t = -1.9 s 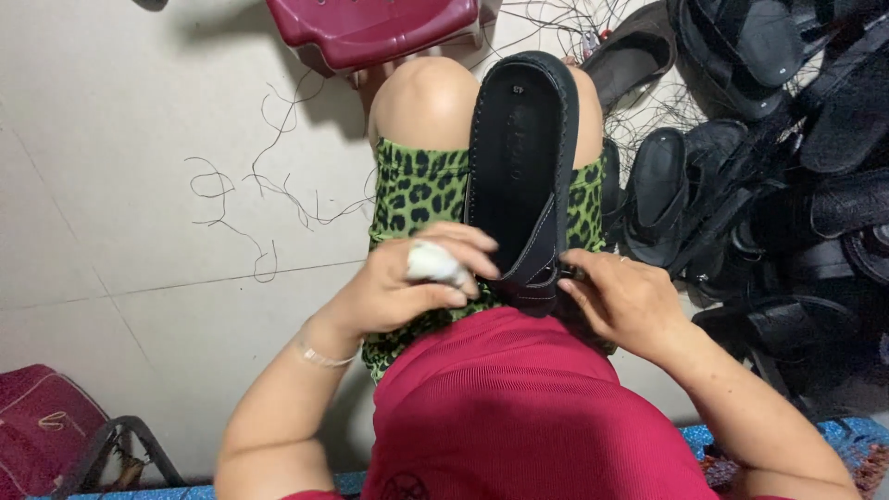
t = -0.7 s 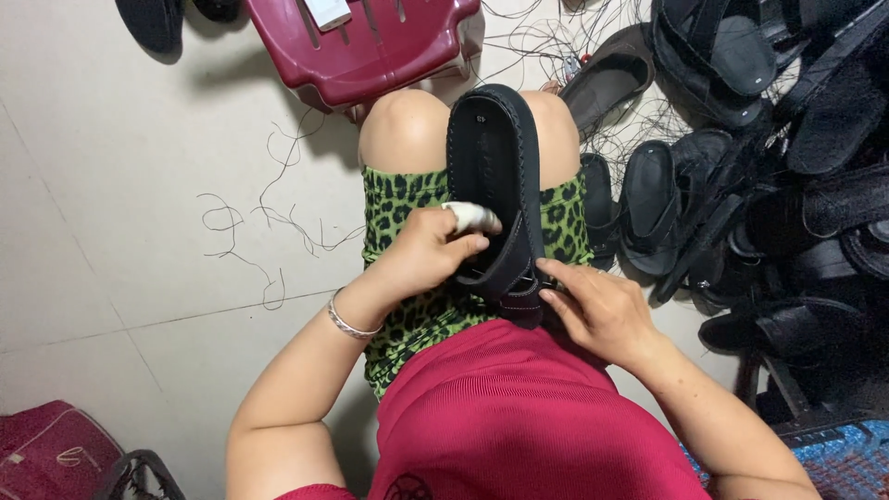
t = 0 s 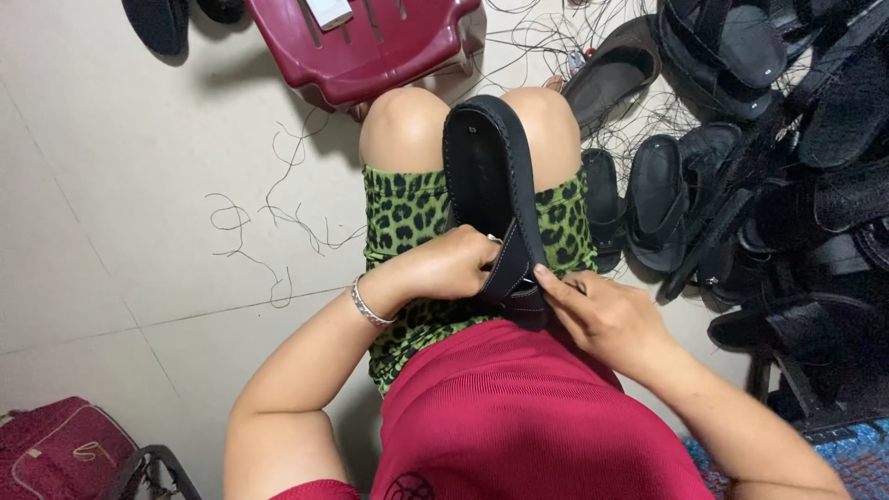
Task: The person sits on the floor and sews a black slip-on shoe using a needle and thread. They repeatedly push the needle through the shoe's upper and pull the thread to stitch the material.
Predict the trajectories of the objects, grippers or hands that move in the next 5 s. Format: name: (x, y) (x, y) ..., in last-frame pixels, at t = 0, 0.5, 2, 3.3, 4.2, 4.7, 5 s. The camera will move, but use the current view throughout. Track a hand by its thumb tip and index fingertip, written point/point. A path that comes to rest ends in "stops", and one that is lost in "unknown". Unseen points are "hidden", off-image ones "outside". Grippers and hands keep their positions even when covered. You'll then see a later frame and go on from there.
black slip-on sandal: (495, 211) (498, 205) (508, 213) (501, 229) (502, 205) (502, 215) (500, 215)
sewing needle awl: (539, 282) (612, 322) hidden (682, 215) (586, 258) (536, 280) (535, 276)
left hand: (508, 279)/(489, 281) (426, 215)/(448, 203) (509, 256)/(467, 253) (332, 185)/(258, 155) (551, 297)/(539, 281) (450, 273)/(457, 269) (451, 242)/(452, 233)
right hand: (556, 299)/(541, 280) (635, 334)/(611, 303) (585, 252)/(581, 242) (655, 228)/(656, 183) (571, 294)/(555, 280) (547, 298)/(546, 268) (547, 297)/(545, 267)

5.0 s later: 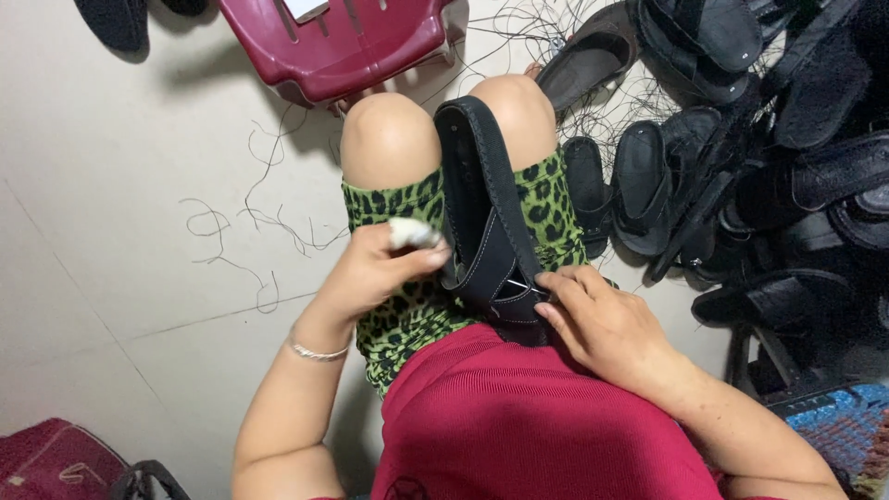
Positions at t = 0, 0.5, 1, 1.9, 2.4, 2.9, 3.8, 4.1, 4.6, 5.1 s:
black slip-on sandal: (490, 222) (490, 224) (495, 227) (484, 227) (484, 227) (484, 227) (484, 227) (481, 218) (484, 220) (473, 215)
sewing needle awl: (531, 287) (531, 288) (614, 275) (594, 281) hidden hidden (669, 205) (527, 289) (532, 285) (508, 283)
black sewing thread: hidden hidden hidden (435, 265) (330, 231) (414, 277) (360, 259) hidden hidden hidden
left hand: (443, 260)/(444, 249) (476, 255)/(467, 249) (495, 283)/(479, 281) (417, 231)/(418, 217) (238, 190)/(234, 189) (398, 295)/(382, 302) (294, 204)/(283, 208) (503, 328)/(431, 238) (533, 327)/(475, 245) (529, 312)/(495, 236)
right hand: (544, 309)/(540, 277) (543, 311)/(541, 283) (653, 322)/(626, 276) (589, 280)/(605, 275) (621, 248)/(622, 233) (634, 226)/(642, 188) (638, 203)/(642, 171) (568, 304)/(530, 275) (592, 306)/(532, 278) (548, 285)/(534, 280)

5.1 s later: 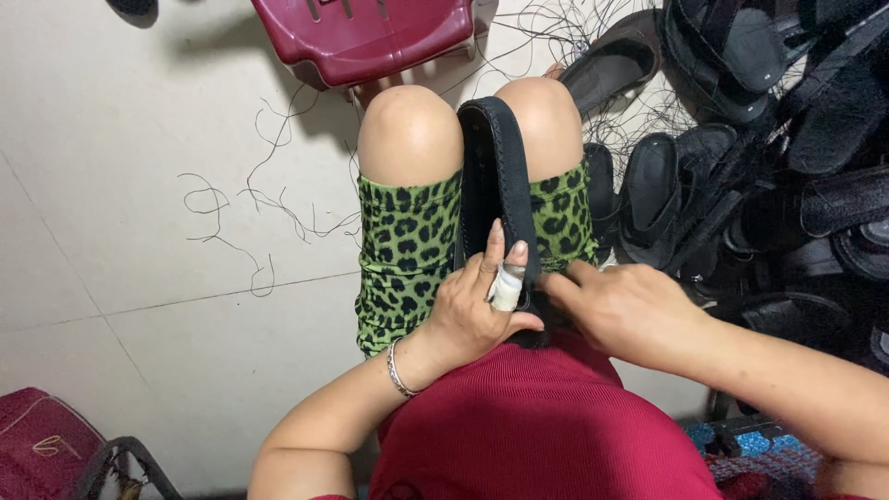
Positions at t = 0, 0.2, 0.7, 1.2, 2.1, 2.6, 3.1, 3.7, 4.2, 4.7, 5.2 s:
black slip-on sandal: (499, 218) (495, 213) (506, 230) (511, 231) (523, 222) (527, 220) (527, 220) (527, 220) (527, 220) (527, 220) (497, 220)
sewing needle awl: (528, 289) (518, 288) (544, 287) (545, 288) (564, 290) (642, 328) (561, 282) hidden hidden hidden (536, 288)
black sewing thread: hidden hidden hidden hidden hidden (590, 317) (471, 281) (453, 307) (371, 167) (207, 201) (111, 222)
left hand: (550, 322)/(525, 244) (537, 329)/(510, 239) (474, 277)/(477, 268) (457, 286)/(461, 283) (497, 271)/(484, 274) (428, 203)/(426, 183) (433, 251)/(463, 232) (417, 315)/(409, 330) (262, 94)/(281, 77) (479, 254)/(479, 227) (280, 248)/(253, 240)
right hand: (570, 295)/(554, 289) (539, 297)/(535, 280) (554, 303)/(544, 278) (556, 302)/(545, 277) (627, 314)/(599, 282) (606, 329)/(603, 351) (563, 288)/(559, 277) unknown

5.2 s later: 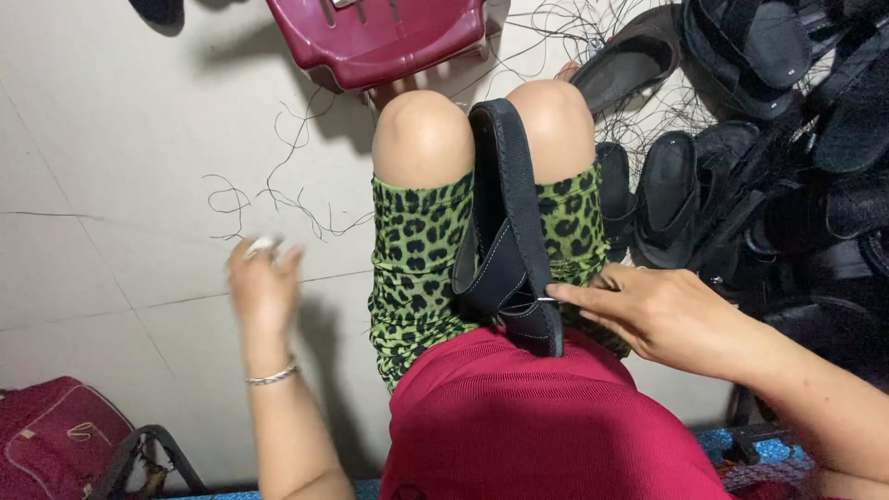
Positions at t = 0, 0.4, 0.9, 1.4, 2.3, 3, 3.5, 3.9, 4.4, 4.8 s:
sewing needle awl: (547, 299) (555, 300) (543, 298) hidden hidden hidden hidden hidden (620, 261) (643, 234)
black sewing thread: (139, 225) (316, 293) (316, 293) (316, 293) (324, 288) (346, 285) (480, 297) (468, 271) (437, 241) (393, 275)
left hand: (296, 252)/(272, 243) (521, 280)/(540, 249) (537, 286)/(522, 279) (527, 324)/(534, 318) (525, 288)/(528, 258) (520, 302)/(523, 267) (452, 304)/(434, 312) (387, 264)/(441, 265) (326, 161)/(346, 169) (282, 275)/(285, 250)
right hand: (593, 320)/(552, 289) (600, 319)/(552, 293) (556, 303)/(562, 292) (564, 298)/(559, 289) (598, 290)/(624, 330) (598, 323)/(587, 340) outside/(877, 144) (586, 276)/(574, 248) (622, 221)/(605, 262) (622, 259)/(608, 195)

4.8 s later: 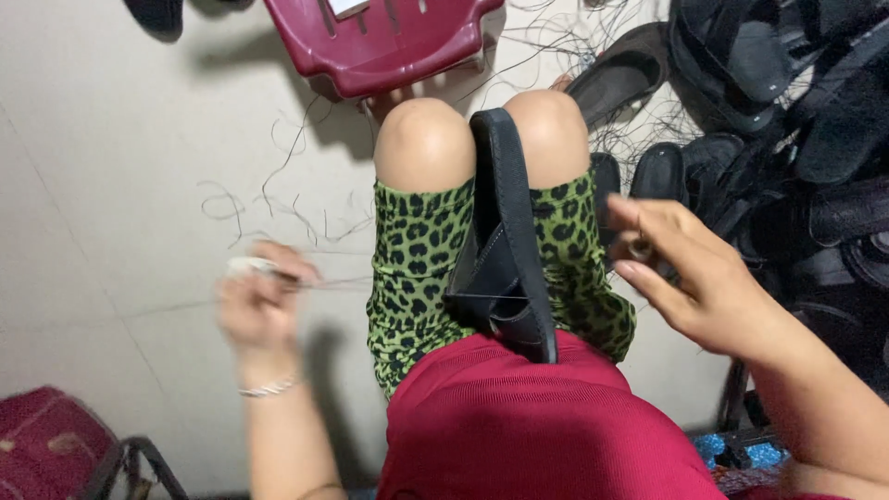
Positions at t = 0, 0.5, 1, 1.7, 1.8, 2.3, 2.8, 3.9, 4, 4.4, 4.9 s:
black slip-on sandal: (503, 242) (504, 235) (502, 228) (505, 225) (502, 227) (509, 224) (521, 226) (511, 232) stops
sewing needle awl: (638, 249) (540, 293) hidden hidden hidden (522, 286) (528, 288) (604, 267) (565, 290) (536, 290) hidden
black sewing thread: (389, 287) (326, 271) (326, 271) (323, 245) (320, 244) (328, 237) (336, 227) (325, 237) stops
left hand: (276, 289)/(280, 263) (487, 271)/(477, 220) (521, 261)/(528, 240) (522, 349)/(510, 351) (516, 332)/(491, 332) (517, 318)/(480, 328) (523, 322)/(489, 329) (509, 305)/(510, 275) (515, 307)/(513, 295) (489, 283)/(487, 262) (516, 266)/(500, 223)
right hand: (617, 273)/(602, 209) (586, 313)/(543, 286) (574, 310)/(543, 286) (551, 291)/(550, 289) (551, 290)/(552, 289) (551, 292)/(554, 290) (554, 292)/(555, 289) (634, 297)/(599, 264) (605, 305)/(574, 277) (577, 302)/(551, 289) (546, 296)/(536, 291)

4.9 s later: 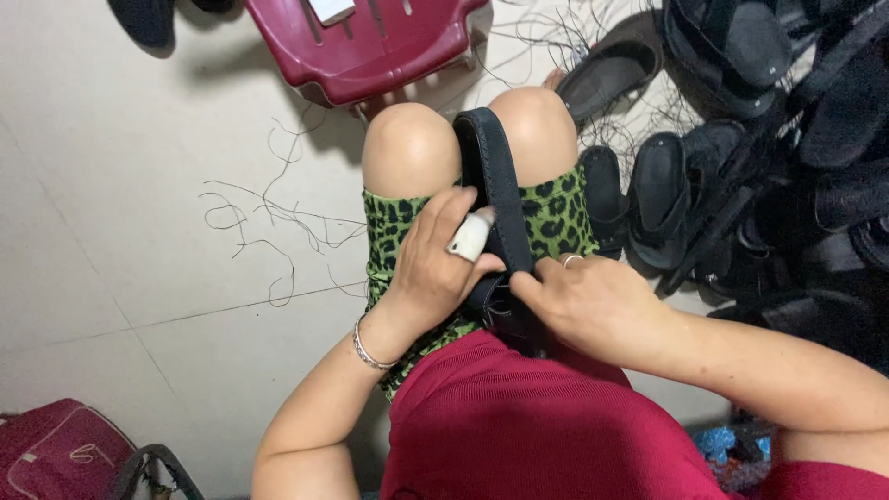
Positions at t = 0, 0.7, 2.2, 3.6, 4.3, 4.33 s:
sewing needle awl: hidden hidden (524, 291) (547, 280) hidden hidden
left hand: (511, 263)/(494, 223) (525, 360)/(530, 343) (511, 305)/(505, 256) (509, 307)/(504, 265) (523, 307)/(524, 276) (524, 306)/(528, 281)
right hand: (543, 292)/(534, 287) (537, 289)/(536, 283) (553, 295)/(542, 289) (585, 297)/(551, 274) (573, 304)/(538, 277) (560, 300)/(531, 279)

